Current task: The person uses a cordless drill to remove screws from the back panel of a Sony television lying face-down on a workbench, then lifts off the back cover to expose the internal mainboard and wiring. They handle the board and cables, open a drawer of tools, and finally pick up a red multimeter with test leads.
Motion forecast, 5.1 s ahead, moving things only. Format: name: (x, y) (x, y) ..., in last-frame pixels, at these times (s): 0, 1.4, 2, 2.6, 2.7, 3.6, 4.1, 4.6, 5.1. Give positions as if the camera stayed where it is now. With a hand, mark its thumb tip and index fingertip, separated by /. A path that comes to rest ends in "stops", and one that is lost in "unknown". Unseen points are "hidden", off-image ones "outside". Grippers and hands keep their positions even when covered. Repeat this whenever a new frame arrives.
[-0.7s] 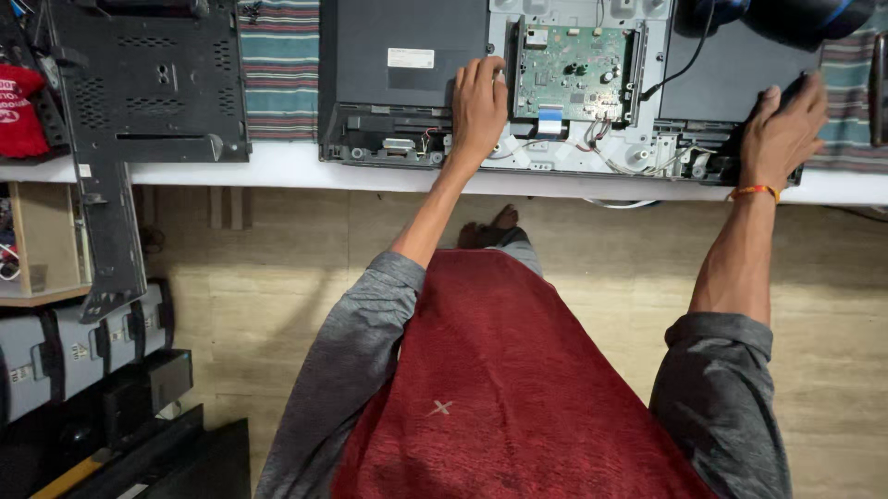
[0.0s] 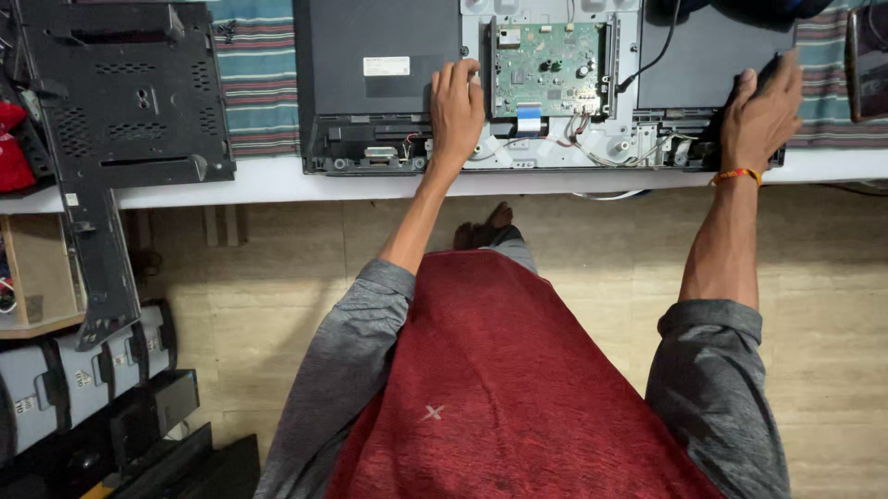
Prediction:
left hand: (473, 79)/(475, 67) (440, 77)/(444, 66) (676, 169)/(690, 155) (841, 327)/(842, 315) (855, 322)/(849, 311) outside outside outside outside
right hand: (751, 66)/(796, 43) (736, 65)/(795, 41) (700, 82)/(745, 66) (738, 317)/(738, 310) (758, 313)/(758, 308) outside outside outside outside

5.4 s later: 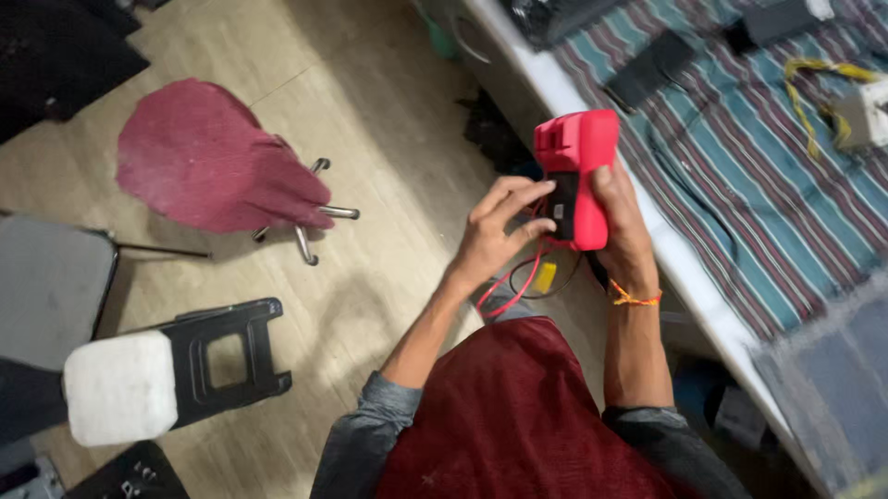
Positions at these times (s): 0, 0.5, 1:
red multimeter with test leads: (580, 179) outside outside
left hand: (555, 228)/(552, 185) (403, 41)/(389, 15) outside
right hand: (605, 167)/(580, 136) outside outside

